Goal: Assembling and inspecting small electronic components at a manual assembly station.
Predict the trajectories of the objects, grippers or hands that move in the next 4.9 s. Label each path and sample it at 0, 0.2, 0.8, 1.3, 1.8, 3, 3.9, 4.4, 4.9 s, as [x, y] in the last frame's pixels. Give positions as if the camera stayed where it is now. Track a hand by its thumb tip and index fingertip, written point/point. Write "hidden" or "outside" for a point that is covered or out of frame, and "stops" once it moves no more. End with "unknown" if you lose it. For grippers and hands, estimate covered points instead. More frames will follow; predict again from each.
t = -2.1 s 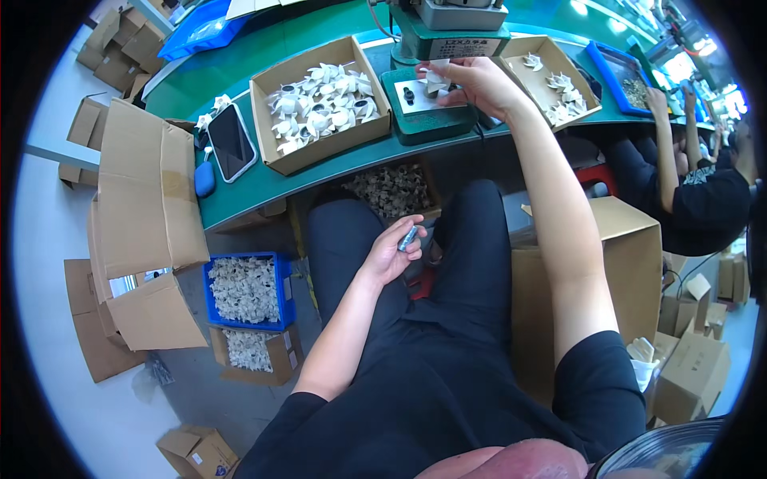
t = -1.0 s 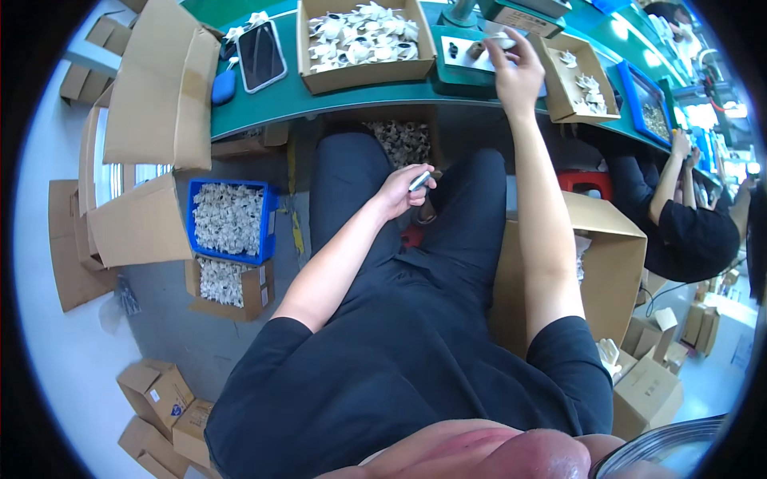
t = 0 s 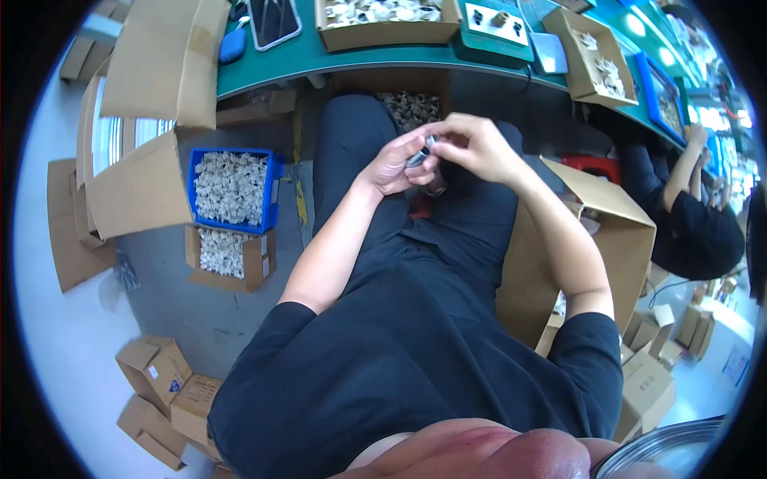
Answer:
metal ring: [430, 141] [505, 51] hidden hidden hidden [503, 18] [503, 18] [503, 18] hidden
white plastic part: hidden hidden hidden hidden hidden hidden [574, 30] [520, 17] [519, 5]
left hand: [420, 135]/[448, 127] [415, 125]/[456, 113] [475, 156]/[515, 160] [477, 142]/[518, 157] [471, 83]/[512, 108] [458, 157]/[460, 167] [459, 160]/[460, 170] stops
right hand: [439, 150]/[435, 137] [506, 59]/[511, 51] [503, 15]/[508, 22] [534, 1]/[534, 10] [578, 38]/[586, 40] [584, 43]/[577, 41] [570, 20]/[565, 24] [536, 8]/[526, 5] [516, 12]/[520, 26]

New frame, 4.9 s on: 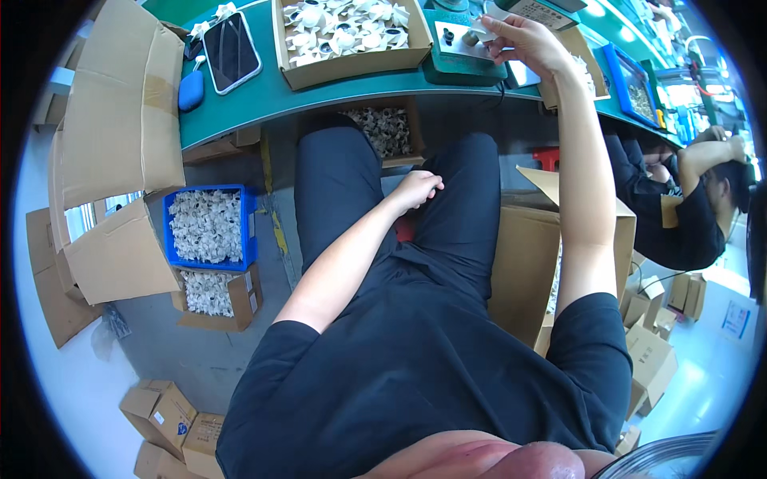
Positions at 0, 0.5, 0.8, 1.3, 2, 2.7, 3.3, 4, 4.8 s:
left hand: [438, 179]/[440, 189] [443, 178]/[443, 188] [428, 173]/[429, 183] [425, 179]/[426, 189] [423, 180]/[424, 189] [422, 177]/[422, 186] [422, 178]/[422, 187] [421, 169]/[424, 177] [426, 172]/[439, 167]
right hand: [485, 24]/[488, 36] [505, 22]/[499, 30] [485, 31]/[481, 31] [472, 27]/[493, 23] [521, 56]/[532, 43] [499, 47]/[511, 31] [495, 44]/[504, 27] [500, 50]/[511, 31] [437, 186]/[434, 176]

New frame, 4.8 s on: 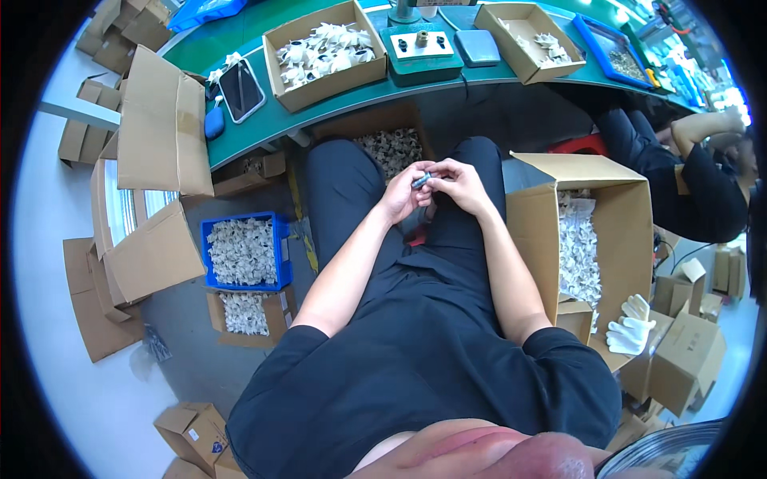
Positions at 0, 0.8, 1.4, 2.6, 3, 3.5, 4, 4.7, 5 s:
stack of metal rings: [419, 182] [419, 180] [435, 181] [433, 181] [436, 182] [418, 174] [409, 165] [389, 148] [393, 147]
white plastic part: hidden hidden hidden [441, 36] [431, 38] [425, 42] [436, 26] hidden hidden
left hand: [421, 170]/[434, 164] [419, 170]/[428, 172] [436, 171]/[441, 176] [434, 172]/[439, 176] [436, 174]/[439, 177] [420, 164]/[425, 169] [421, 167]/[425, 166] [380, 142]/[395, 143] [380, 141]/[397, 139]
right hand: [431, 180]/[429, 172] [412, 36]/[418, 29] [499, 24]/[509, 29] [428, 27]/[434, 31] [429, 28]/[441, 41] [437, 36]/[434, 31] [425, 35]/[442, 20] [394, 153]/[389, 140] [413, 74]/[417, 62]

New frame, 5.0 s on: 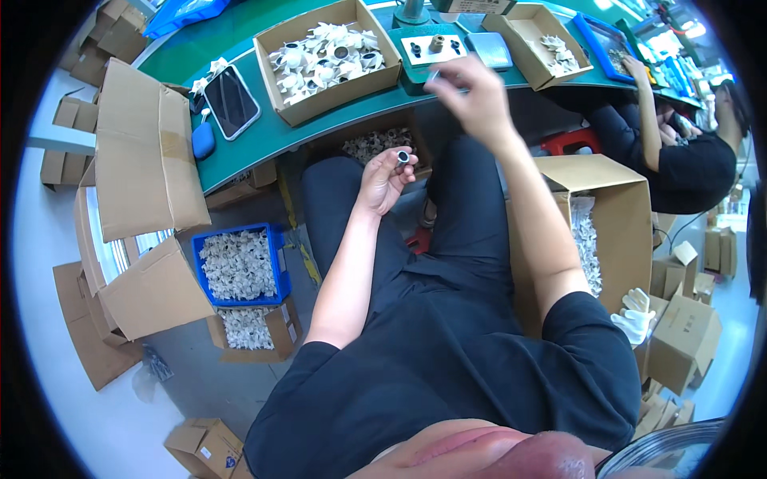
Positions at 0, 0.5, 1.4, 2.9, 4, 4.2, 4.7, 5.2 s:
stack of metal rings: [403, 158] [432, 173] [444, 181] [443, 183] hidden hidden [362, 180] [368, 189]
metal ring: [433, 75] [433, 40] [434, 44] [434, 44] hidden hidden hidden hidden
white plastic part: hidden hidden hidden [439, 38] [443, 39] [443, 39] [447, 38] [416, 51]
left hand: [390, 152]/[406, 149] [427, 165]/[437, 166] [443, 171]/[448, 174] [443, 173]/[447, 176] [460, 181]/[462, 186] [456, 175]/[459, 180] [361, 173]/[366, 176] [362, 179]/[370, 182]
right hand: [433, 84]/[435, 70] [446, 31]/[452, 27] [533, 48]/[540, 51] [440, 40]/[436, 25] [497, 10]/[496, 1] [486, 26]/[485, 16] [449, 53]/[446, 33] [410, 51]/[423, 30]

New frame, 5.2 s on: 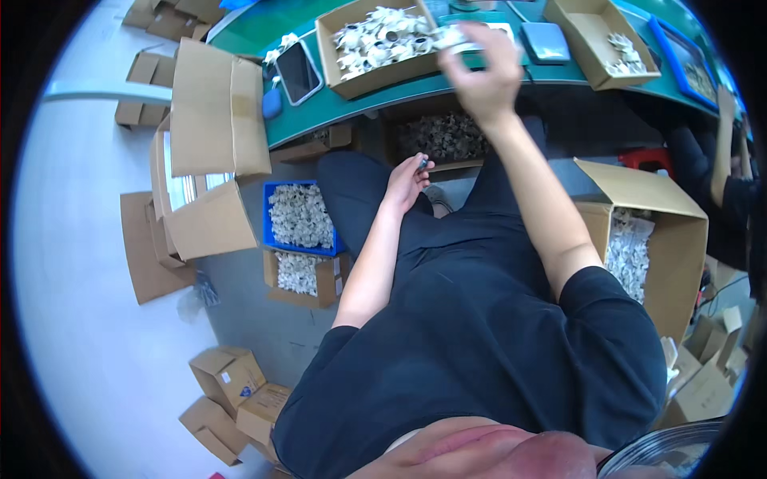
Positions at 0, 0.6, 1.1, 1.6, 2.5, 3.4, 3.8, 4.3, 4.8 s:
white plastic part: hidden hidden hidden hidden hidden [487, 26] [512, 35] [494, 28] hidden
left hand: [418, 155]/[427, 158] [416, 157]/[434, 149] [413, 161]/[429, 160] [432, 154]/[441, 162] [430, 153]/[439, 160] [432, 150]/[440, 158] [436, 151]/[444, 160] [428, 153]/[436, 161] [421, 150]/[434, 155]
right hand: [448, 39]/[459, 18] [428, 172]/[423, 159] [477, 35]/[490, 24] [489, 22]/[502, 16] [563, 14]/[572, 12] [496, 33]/[489, 22] [529, 16]/[527, 12] [483, 36]/[489, 15] [433, 46]/[438, 25]

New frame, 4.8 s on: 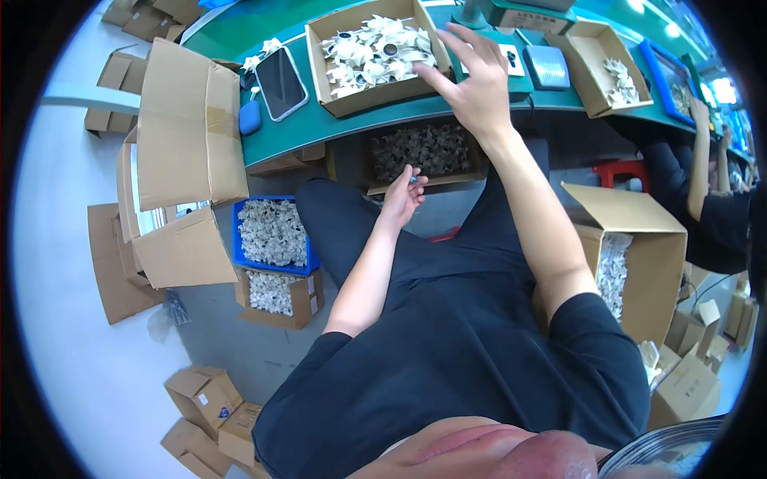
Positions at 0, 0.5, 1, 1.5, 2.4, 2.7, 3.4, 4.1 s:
stack of metal rings: [413, 181] [420, 157] [503, 48] [500, 49] [495, 51] [495, 51] [495, 51] hidden
white plastic part: hidden hidden hidden hidden [610, 64] [544, 40] [498, 48] [511, 50]
left hand: [406, 169]/[419, 173] [400, 139]/[430, 122] [305, 253]/[584, 196] [355, 237]/[632, 212] [413, 184]/[434, 189] [404, 175]/[421, 180] stops
right hand: [443, 66]/[454, 43] [425, 164]/[418, 142] [493, 53]/[505, 50] [629, 73]/[629, 64] [611, 73]/[612, 68] [557, 43]/[558, 34] [500, 55]/[500, 36] [535, 23]/[529, 29]

